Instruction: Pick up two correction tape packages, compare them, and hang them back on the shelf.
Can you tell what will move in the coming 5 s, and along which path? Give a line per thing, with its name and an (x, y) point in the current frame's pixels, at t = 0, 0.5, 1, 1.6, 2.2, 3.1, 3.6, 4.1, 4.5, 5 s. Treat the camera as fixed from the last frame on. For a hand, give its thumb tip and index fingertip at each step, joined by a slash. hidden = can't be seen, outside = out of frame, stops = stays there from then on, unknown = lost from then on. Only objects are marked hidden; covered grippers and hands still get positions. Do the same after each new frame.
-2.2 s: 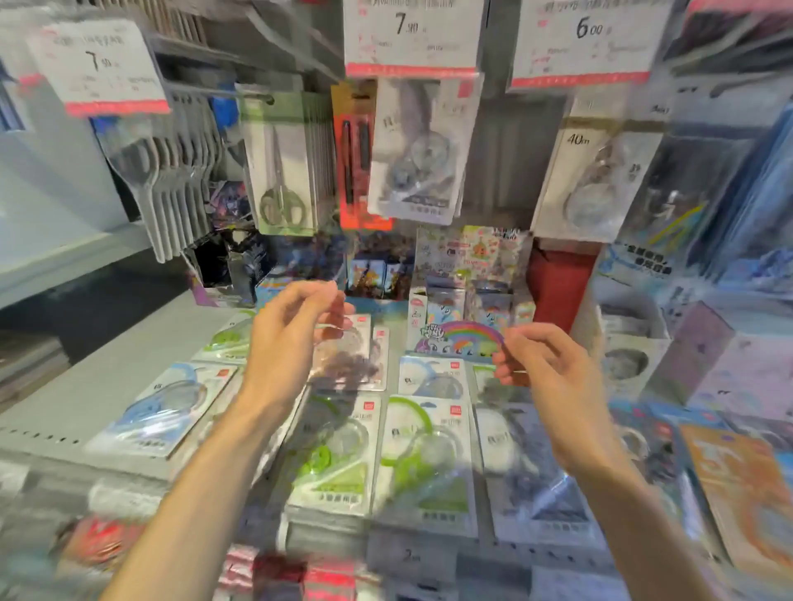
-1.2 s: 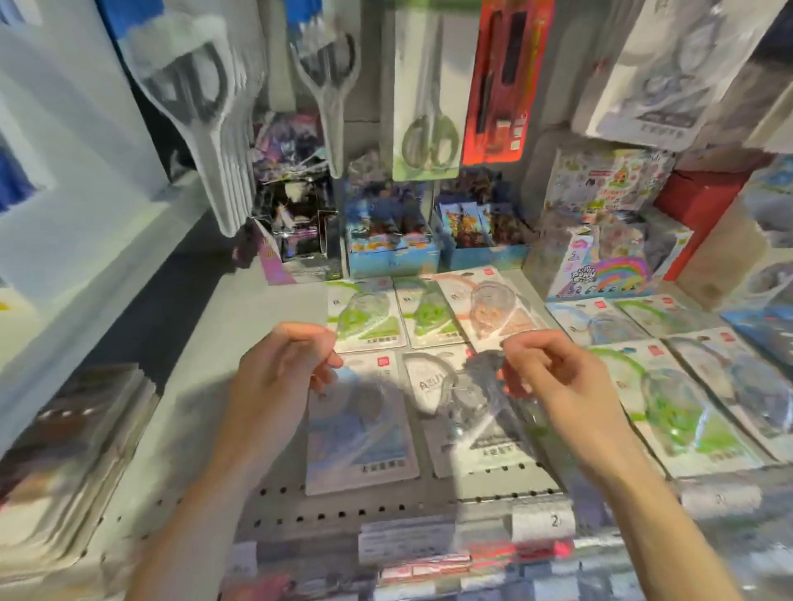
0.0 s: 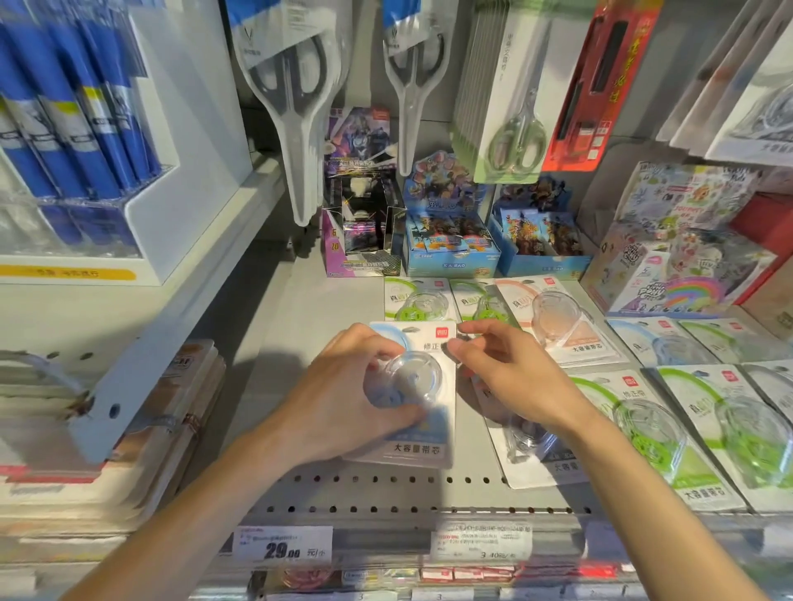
blue correction tape package: (406, 393) (411, 323) (334, 291) (325, 288) (367, 285) (708, 265) outside outside outside outside
green correction tape package: (419, 301) (419, 301) (419, 301) (389, 325) (452, 285) (766, 274) outside outside outside outside
left hand: (428, 412)/(408, 354) (405, 321)/(383, 295) (332, 285)/(309, 271) (321, 282)/(307, 270) (365, 267)/(347, 253) (699, 265)/(646, 219) outside outside outside outside
right hand: (448, 339)/(452, 333) (449, 299)/(442, 307) (407, 303)/(443, 292) (365, 346)/(394, 319) (438, 295)/(463, 249) (748, 303)/(742, 262) outside outside outside outside

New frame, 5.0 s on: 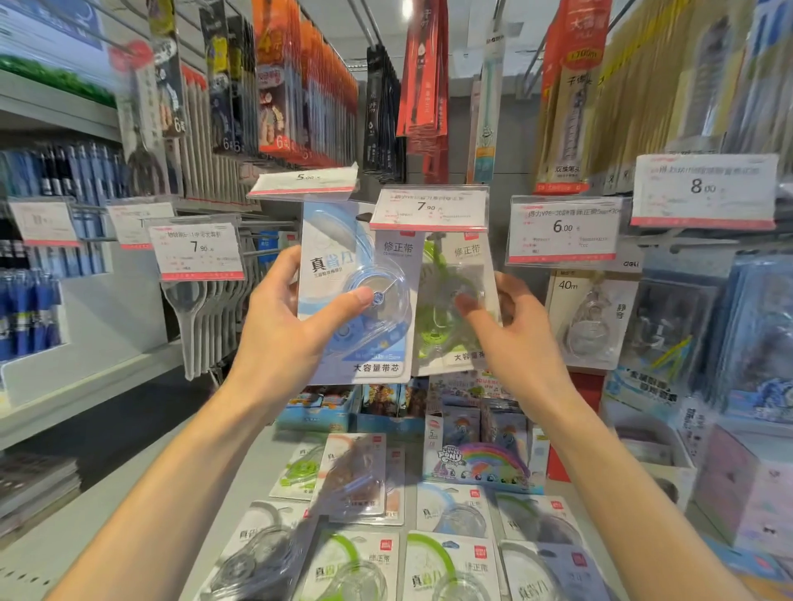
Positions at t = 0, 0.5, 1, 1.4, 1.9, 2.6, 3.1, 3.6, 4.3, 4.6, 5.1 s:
blue correction tape package: (359, 294) (374, 315) (442, 336) (469, 339) (451, 295) (442, 303) (438, 298) stops
green correction tape package: (454, 301) (453, 302) (447, 280) (441, 259) hidden hidden hidden hidden hidden hidden hidden
left hand: (366, 292)/(343, 254) (378, 312)/(361, 279) (440, 329)/(428, 314) (396, 230)/(405, 249) (384, 194)/(402, 223) (391, 223)/(398, 245) (395, 239)/(401, 258) (382, 283)/(393, 281) (292, 443)/(297, 445) (333, 436)/(330, 433) (338, 420)/(334, 413)
right hand: (458, 294)/(472, 279) (467, 300)/(470, 306) (461, 346)/(466, 340) (494, 341)/(498, 328) (470, 286)/(486, 278) (458, 290)/(475, 301) (446, 294)/(469, 330) (505, 348)/(504, 347) (413, 471)/(408, 477) (389, 470)/(379, 473) (372, 450)/(389, 449)

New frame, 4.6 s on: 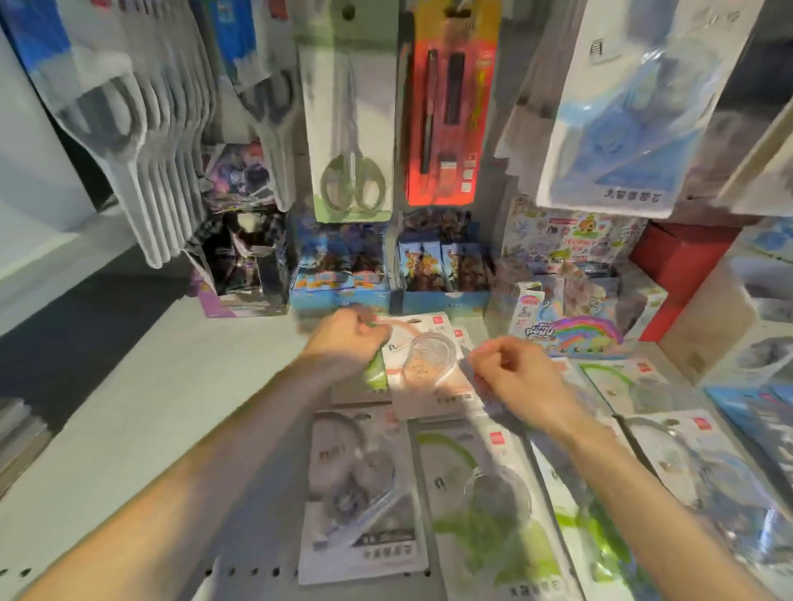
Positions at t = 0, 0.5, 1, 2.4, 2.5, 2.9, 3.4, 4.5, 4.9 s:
orange correction tape package: (428, 364) (427, 351) (449, 341) (548, 358) (598, 374) outside outside outside outside
green correction tape package: (365, 375) (365, 375) (373, 362) (482, 372) (517, 387) outside outside hidden outside
left hand: (390, 324)/(378, 319) (392, 304)/(385, 295) (388, 328)/(370, 311) (478, 363)/(409, 281) (508, 388)/(440, 313) (721, 381)/(588, 281) (719, 190)/(655, 49) outside (734, 131)/(617, 8)
right hand: (479, 358)/(473, 364) (456, 338)/(470, 333) (463, 325)/(465, 319) (485, 353)/(481, 316) (523, 371)/(512, 323) (786, 370)/outside outside (737, 82)/(738, 69) (761, 119)/(741, 120)

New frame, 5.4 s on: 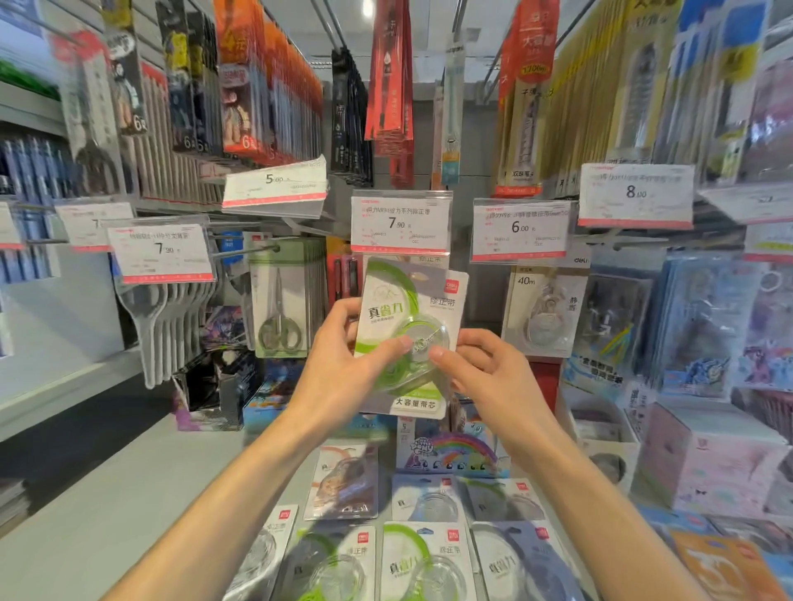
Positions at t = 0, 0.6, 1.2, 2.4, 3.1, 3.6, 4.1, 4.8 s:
orange correction tape package: (410, 279) (394, 245) hidden hidden hidden hidden hidden hidden
green correction tape package: (409, 337) (428, 321) (410, 296) (412, 300) (412, 300) (409, 288) stops
7.90 price tag in clear holder: (400, 223) (397, 203) (398, 204) (401, 223) stops
left hand: (404, 341)/(382, 310) (361, 235)/(358, 223) (355, 231)/(353, 221) (386, 279)/(375, 260) (390, 282)/(377, 266) (352, 360)/(353, 353) (304, 477)/(316, 472) (253, 553)/(260, 519)
right hand: (432, 351)/(438, 338) (453, 330)/(462, 312) (433, 287)/(450, 284) (421, 290)/(438, 271) (431, 295)/(447, 284) (486, 389)/(480, 393) (467, 512)/(456, 521) (311, 494)/(302, 500)

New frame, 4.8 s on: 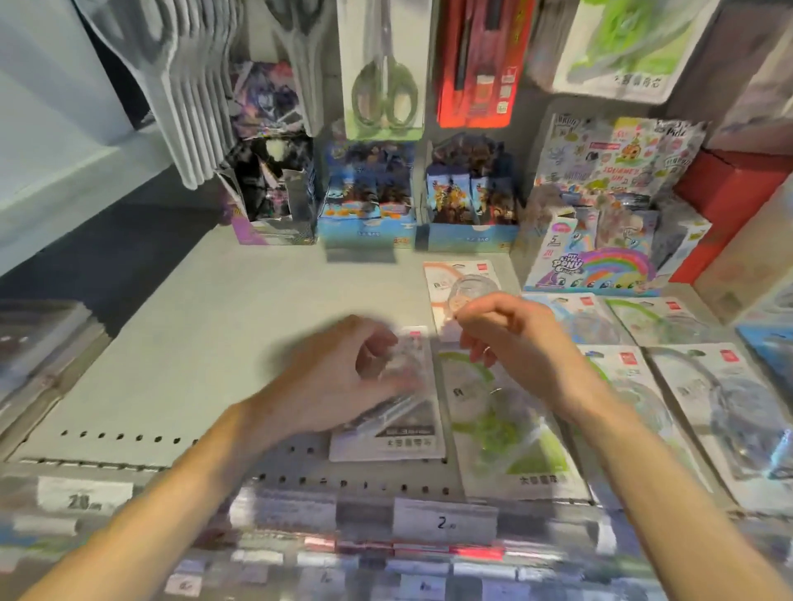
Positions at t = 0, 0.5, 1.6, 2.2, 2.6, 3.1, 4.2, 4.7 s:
grey correction tape package: (390, 397) (378, 358) (362, 250) (313, 233) (366, 234) (596, 166) hidden hidden
orange correction tape package: (462, 291) (462, 291) (448, 293) (432, 259) (433, 240) (679, 235) outside outside
left hand: (424, 384)/(400, 345) (411, 369)/(394, 314) (365, 254)/(361, 239) (318, 239)/(311, 222) (398, 245)/(384, 223) (593, 212)/(549, 174) outside outside
right hand: (463, 320)/(460, 327) (427, 321)/(430, 327) (427, 300)/(465, 260) (422, 275)/(463, 239) (422, 264)/(462, 214) (675, 253)/(622, 233) outside outside

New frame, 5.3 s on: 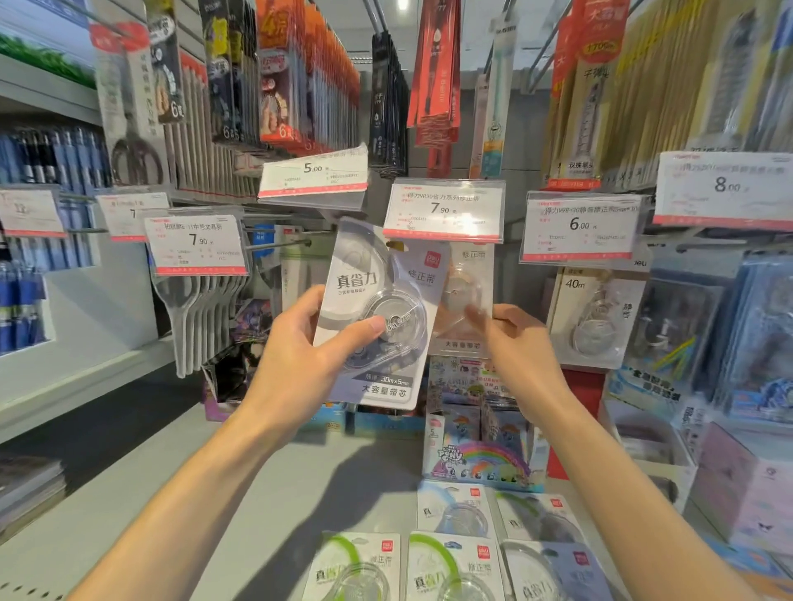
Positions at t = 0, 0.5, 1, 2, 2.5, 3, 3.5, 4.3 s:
grey correction tape package: (382, 316) (446, 344) (470, 340) (451, 297) (445, 296) (444, 282) stops
orange correction tape package: (463, 301) (455, 254) (455, 254) hidden hidden hidden hidden hidden
green correction tape package: (352, 570) (352, 570) (352, 570) (352, 570) (352, 570) (352, 570) (352, 570) (323, 535)
left hand: (379, 322)/(371, 293) (444, 347)/(424, 315) (414, 239)/(414, 248) (407, 228)/(412, 241) (413, 231)/(420, 245) (388, 321)/(395, 325) (355, 507)/(360, 508) (335, 551)/(331, 487)
right hand: (469, 297)/(471, 316) (468, 356)/(468, 349) (490, 346)/(494, 336) (464, 290)/(479, 296) (460, 295)/(466, 305) (543, 375)/(534, 377) (505, 523)/(501, 533) (365, 508)/(368, 512)

